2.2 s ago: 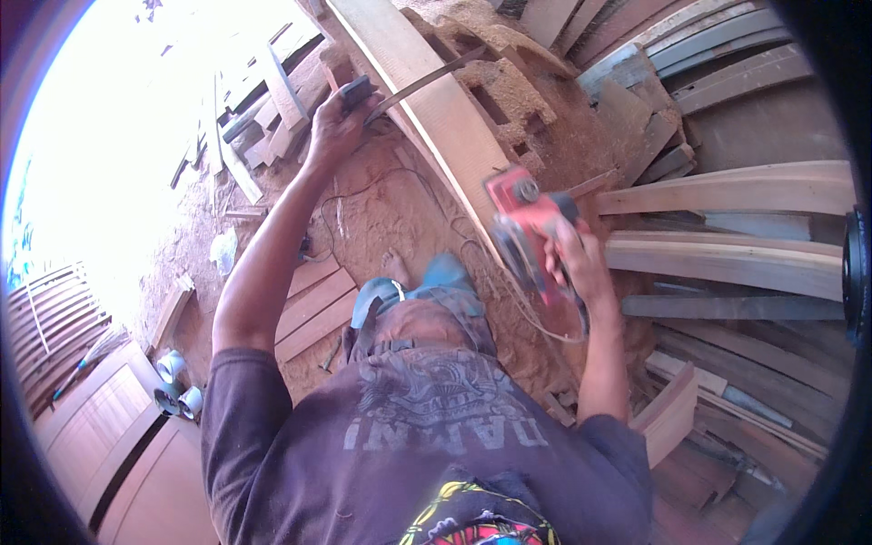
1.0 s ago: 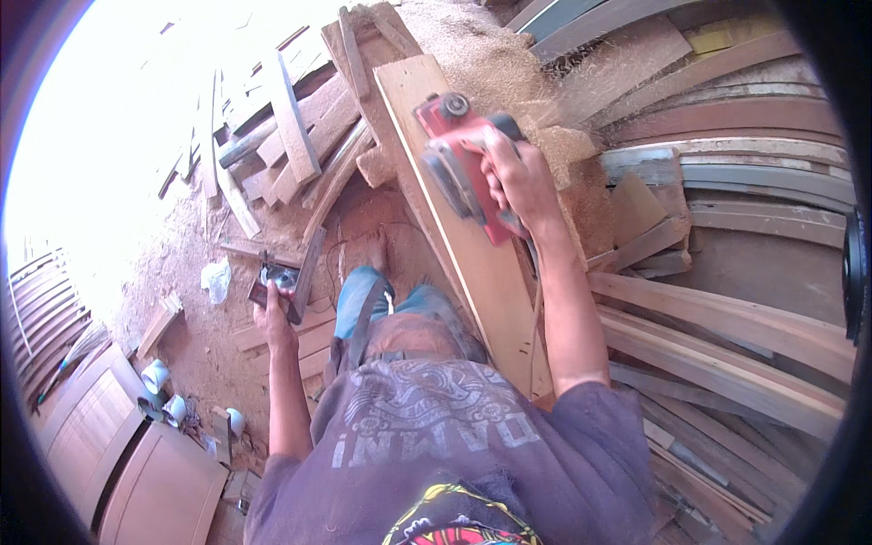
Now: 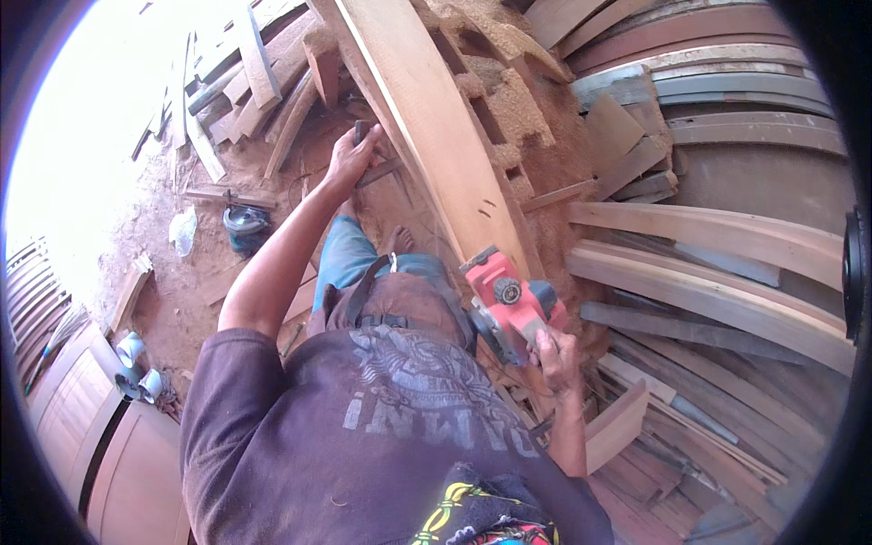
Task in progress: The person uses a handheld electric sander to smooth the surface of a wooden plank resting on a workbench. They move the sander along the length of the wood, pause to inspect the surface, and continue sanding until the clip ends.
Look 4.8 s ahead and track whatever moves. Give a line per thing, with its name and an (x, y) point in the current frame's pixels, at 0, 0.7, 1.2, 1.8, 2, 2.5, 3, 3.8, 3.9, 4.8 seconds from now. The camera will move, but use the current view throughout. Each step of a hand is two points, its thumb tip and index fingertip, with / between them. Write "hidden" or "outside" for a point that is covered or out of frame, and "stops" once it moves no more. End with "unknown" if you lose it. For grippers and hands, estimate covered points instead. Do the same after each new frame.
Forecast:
red electric hand planer: (510, 307) (462, 203) (401, 78) outside outside (524, 275) (518, 286) (473, 137) (466, 124) outside
metal try square with black handle: (375, 166) (386, 159) (389, 153) (400, 167) (351, 165) (311, 52) (399, 67) outside outside (225, 123)
left hand: (377, 127)/(376, 140) (402, 130)/(399, 144) (405, 149)/(407, 157) (413, 162)/(399, 173) (365, 159)/(362, 162) (256, 59)/(271, 44) (362, 66)/(365, 62) outside outside (183, 159)/(191, 152)
right hand: (539, 326)/(529, 345) (501, 206)/(493, 241) (428, 53)/(427, 95) outside outside (552, 286)/(533, 300) (542, 305)/(531, 323) (501, 147)/(494, 177) (495, 130)/(489, 161) outside

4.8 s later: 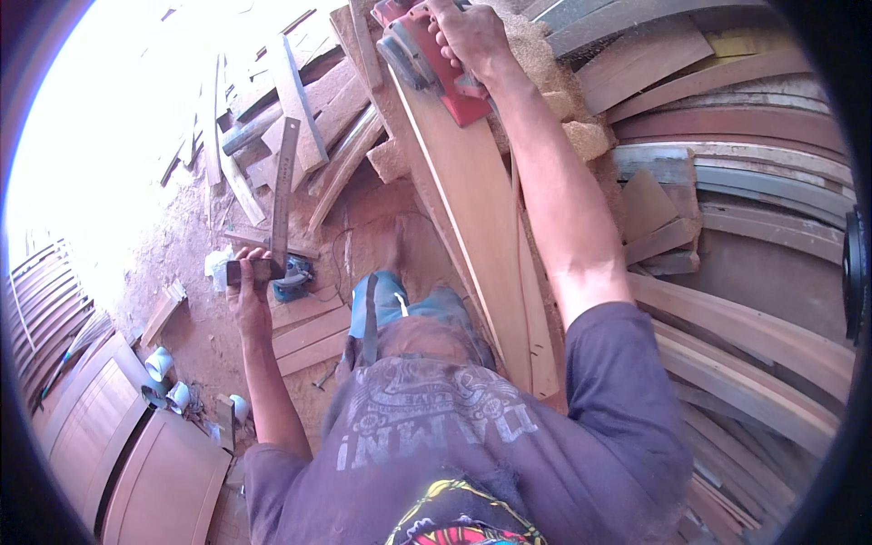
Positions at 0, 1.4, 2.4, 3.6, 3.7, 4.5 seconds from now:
red electric hand planer: (429, 52) (534, 426) (394, 160) (577, 449) (575, 449) (570, 480)
metal try square with black handle: (281, 225) (418, 335) (437, 288) (481, 360) (482, 361) (412, 401)
long pale wooden plank: (480, 204) (480, 204) (480, 204) (477, 241) (479, 243) (471, 246)
left hand: (241, 267)/(246, 253) (417, 320)/(417, 325) (502, 305)/(478, 296) (513, 369)/(479, 344) (516, 372)/(483, 347) (487, 386)/(453, 375)
right hand: (432, 2)/(427, 32) (546, 379)/(539, 391) (433, 65)/(428, 90) (581, 429)/(566, 430) (577, 430)/(563, 432) (559, 405)/(562, 394)

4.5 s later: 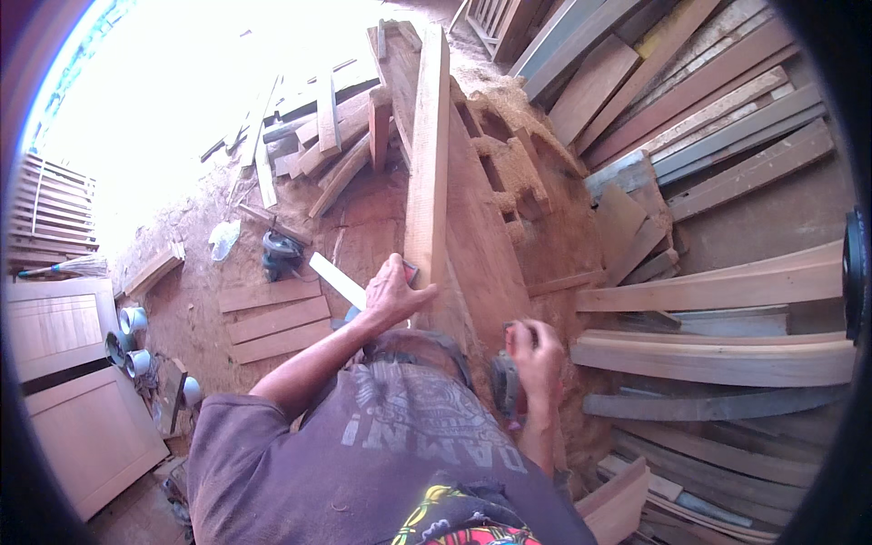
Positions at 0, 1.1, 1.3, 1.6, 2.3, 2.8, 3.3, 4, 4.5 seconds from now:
red electric hand planer: (510, 379) (510, 379) (510, 379) (510, 379) (510, 379) (510, 379) (510, 379) (533, 366) (515, 314)
metal try square with black handle: (352, 290) (411, 264) (406, 178) (398, 143) (398, 132) (405, 132) (427, 280) (444, 278) (418, 271)
long pale wooden plank: (429, 150) (449, 164) (449, 130) (441, 128) (442, 123) (445, 122) (465, 173) (476, 195) (476, 195)
left hand: (434, 288)/(401, 275) (467, 301)/(424, 240) (487, 207)/(426, 145) (486, 160)/(418, 110) (496, 149)/(423, 94) (505, 153)/(431, 99) (485, 322)/(459, 279) (454, 288)/(450, 257) (460, 282)/(454, 240)
right hand: (520, 323)/(525, 322) (478, 268)/(446, 275) (494, 217)/(448, 230) (505, 188)/(450, 211) (503, 180)/(450, 203) (511, 184)/(457, 208) (499, 298)/(480, 301) (550, 382)/(524, 391) (544, 338)/(528, 367)

